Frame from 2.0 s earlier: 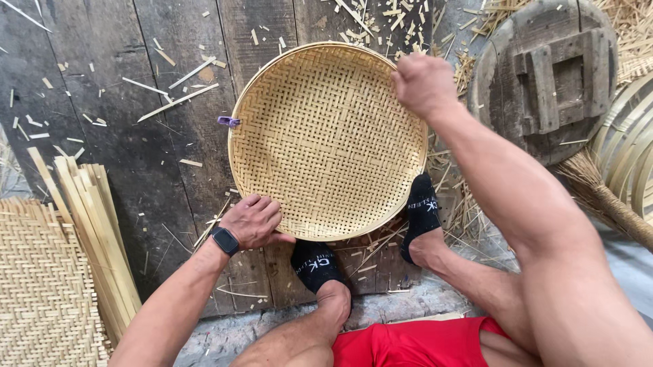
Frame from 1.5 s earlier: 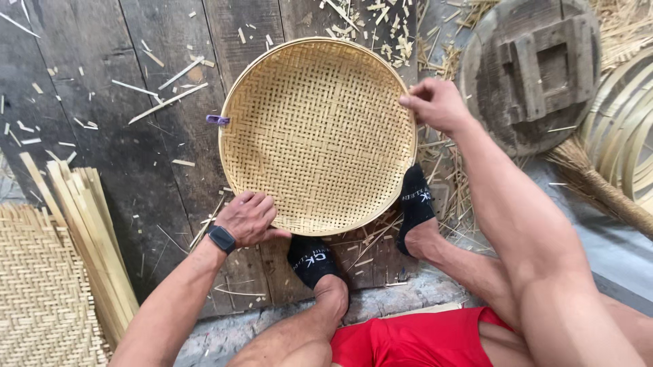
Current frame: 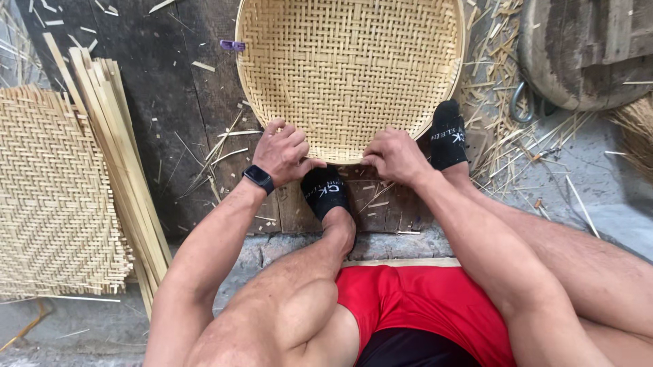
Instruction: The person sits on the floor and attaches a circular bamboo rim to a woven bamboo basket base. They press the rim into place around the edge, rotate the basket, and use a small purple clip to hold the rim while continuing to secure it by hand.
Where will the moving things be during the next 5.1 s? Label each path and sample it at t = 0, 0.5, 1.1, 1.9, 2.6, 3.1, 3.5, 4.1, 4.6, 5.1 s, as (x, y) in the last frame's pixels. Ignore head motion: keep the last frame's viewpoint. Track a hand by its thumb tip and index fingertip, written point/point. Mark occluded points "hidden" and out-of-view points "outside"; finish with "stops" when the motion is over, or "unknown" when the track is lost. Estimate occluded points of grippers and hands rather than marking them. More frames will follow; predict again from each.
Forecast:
round woven bamboo basket: (350, 56) (352, 45) (355, 33) (356, 35) (355, 34) (355, 39) (353, 41) stops
small purple clip: (233, 46) (235, 55) (237, 55) (239, 54) (234, 50) (230, 49) (228, 49) (237, 95) stops
left hand: (323, 163)/(299, 155) (308, 159)/(292, 146) (313, 156)/(298, 142) (317, 158)/(315, 146) (318, 151)/(302, 138) (314, 147)/(302, 142) (315, 149)/(305, 143) (309, 154)/(303, 145) (309, 151)/(300, 146) (310, 149)/(299, 143)
right hand: (365, 160)/(368, 155) (382, 164)/(379, 159) (246, 53)/(235, 55) (331, 161)/(338, 152) (335, 157)/(339, 149) (352, 155)/(353, 148) (346, 158)/(354, 138) (332, 161)/(337, 157) stops

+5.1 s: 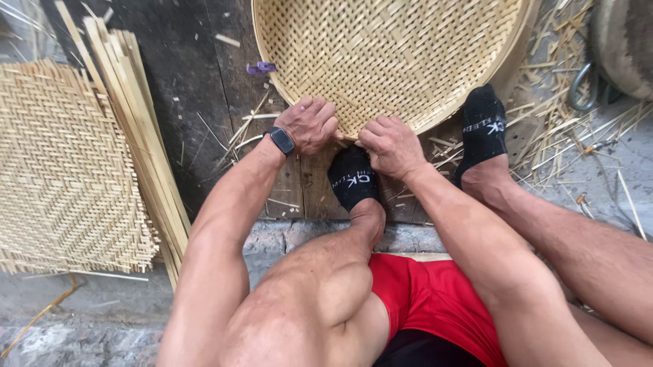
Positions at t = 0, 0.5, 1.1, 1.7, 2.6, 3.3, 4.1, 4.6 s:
round woven bamboo basket: (389, 12) (389, 10) (388, 17) (385, 18) (384, 10) outside outside outside
small purple clip: (261, 68) (260, 66) (259, 67) (258, 71) (256, 66) (257, 38) hidden hidden
left hand: (338, 132)/(325, 125) (332, 132)/(324, 125) (336, 136)/(327, 126) (346, 141)/(341, 135) (308, 114)/(307, 116) (338, 118)/(337, 118) (323, 112)/(323, 112) (340, 115)/(337, 116)
right hand: (361, 146)/(367, 144) (361, 144)/(365, 141) (357, 145)/(367, 141) (380, 144)/(374, 138) (357, 145)/(370, 136) (385, 134)/(393, 122) (384, 127)/(397, 114) (413, 107)/(425, 102)

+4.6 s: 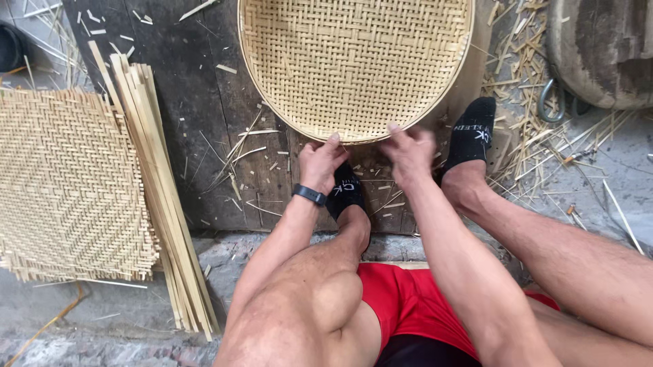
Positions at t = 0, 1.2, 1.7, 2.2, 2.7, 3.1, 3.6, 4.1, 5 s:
round woven bamboo basket: (356, 29) (358, 26) (348, 30) (348, 30) (344, 28) (356, 40) (359, 76) (367, 72) (368, 49)
left hand: (330, 134)/(328, 136) (353, 148)/(341, 143) (274, 165)/(267, 144) (329, 154)/(322, 148) (375, 143)/(364, 147) (306, 119)/(290, 116) (276, 102)/(263, 113) (284, 98)/(266, 104) (393, 158)/(384, 152)
right hand: (394, 124)/(406, 120) (374, 146)/(383, 136) (573, 89)/(591, 55) (430, 115)/(433, 96) (404, 130)/(413, 118) (455, 76)/(453, 67) (454, 47)/(468, 56) (470, 47)/(477, 41) (450, 118)/(457, 104)

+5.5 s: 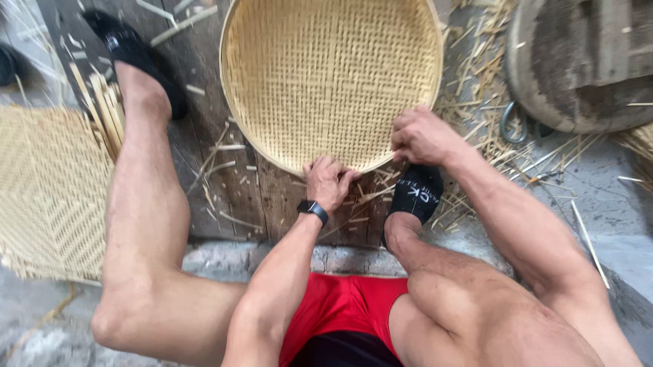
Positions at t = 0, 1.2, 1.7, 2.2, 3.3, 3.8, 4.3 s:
round woven bamboo basket: (331, 67) (328, 51) (330, 63) (335, 72) (344, 79) (342, 77) (345, 73)
small purple clip: hidden (433, 123) (440, 112) (451, 94) hidden (447, 107) hidden
left hand: (357, 175)/(349, 174) (354, 162)/(344, 161) (361, 168)/(353, 163) (248, 106)/(244, 96) outside/(254, 10) (236, 5)/(246, 25) (236, 71)/(248, 79)
right hand: (394, 160)/(396, 150) (410, 123)/(424, 124) (417, 107)/(427, 103) (427, 97)/(438, 102) (438, 90)/(454, 92) (430, 100)/(449, 97) (428, 111)/(445, 109)

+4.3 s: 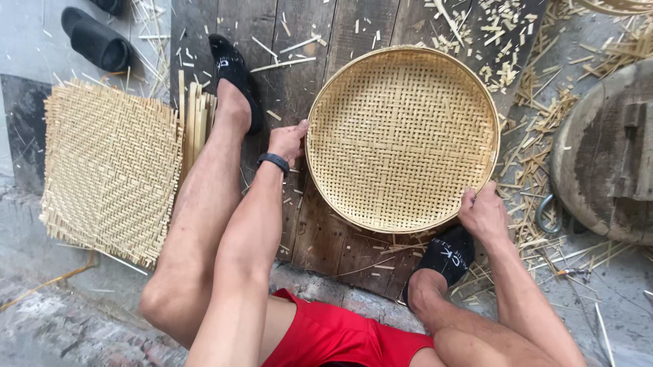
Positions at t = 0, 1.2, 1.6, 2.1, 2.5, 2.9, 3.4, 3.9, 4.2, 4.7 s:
round woven bamboo basket: (402, 140) (414, 130) (413, 131) (414, 129) (414, 129) (413, 127) (414, 129) (410, 134) (412, 138) (412, 140)
small purple clip: hidden (512, 183) (513, 186) (504, 195) (525, 180) (508, 188) (515, 193) stops
left hand: (310, 115)/(316, 124) (323, 167)/(327, 170) (322, 145)/(320, 142) (322, 136)/(320, 128) (325, 150)/(325, 145) (325, 148)/(329, 147) (321, 144)/(323, 142) (321, 153)/(318, 148) (322, 141)/(320, 140) (330, 118)/(319, 110)
right hand: (469, 190)/(484, 192) (493, 169)/(503, 153) (490, 177)/(498, 181) (484, 184)/(490, 187) (495, 172)/(504, 169) (484, 182)/(494, 181) (490, 181)/(495, 184) (493, 178)/(497, 181) (491, 181)/(494, 182) (489, 182)/(494, 184)

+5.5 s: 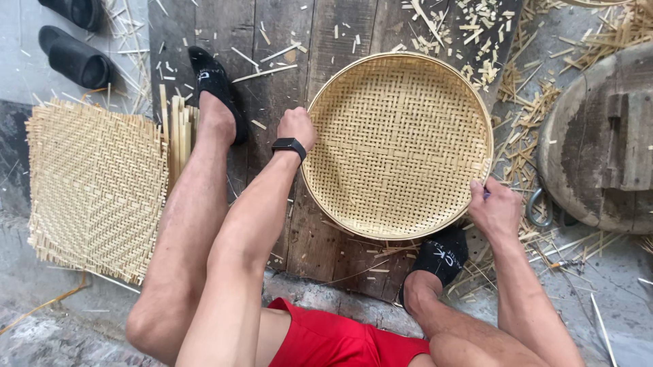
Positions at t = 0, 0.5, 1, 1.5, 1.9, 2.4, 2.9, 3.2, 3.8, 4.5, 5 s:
round woven bamboo basket: (396, 146) (378, 147) outside outside outside outside outside hidden hidden hidden hidden
small purple clip: (486, 193) (497, 196) (497, 208) (592, 195) hidden hidden hidden hidden hidden (620, 215) (620, 215)
round wooden mold: (615, 139) (615, 139) (615, 139) (615, 139) (651, 150) (472, 153) (379, 155) (390, 132) (390, 132) hidden hidden
square woven bamboo mat: (97, 191) (97, 191) (97, 191) (97, 191) (97, 191) (97, 191) (97, 191) (97, 191) (82, 181) (387, 130) (394, 144)
left hand: (309, 121)/(306, 119) (295, 152)/(296, 161) (282, 68)/(292, 68) (345, 165)/(346, 159) (369, 186)/(369, 178) (350, 113)/(356, 126) (298, 130)/(290, 140) (173, 114)/(151, 100) (145, 195)/(141, 196) (356, 241)/(366, 222) (300, 134)/(295, 135)
right hand: (473, 181)/(481, 189) (482, 180)/(486, 172) (483, 194)/(481, 191) (577, 177)/(585, 175) (607, 153)/(643, 150) (579, 192)/(572, 160) (489, 172)/(482, 177) (614, 172)/(609, 176) (494, 197)/(496, 195) (605, 155)/(528, 139) (492, 166)/(496, 167)

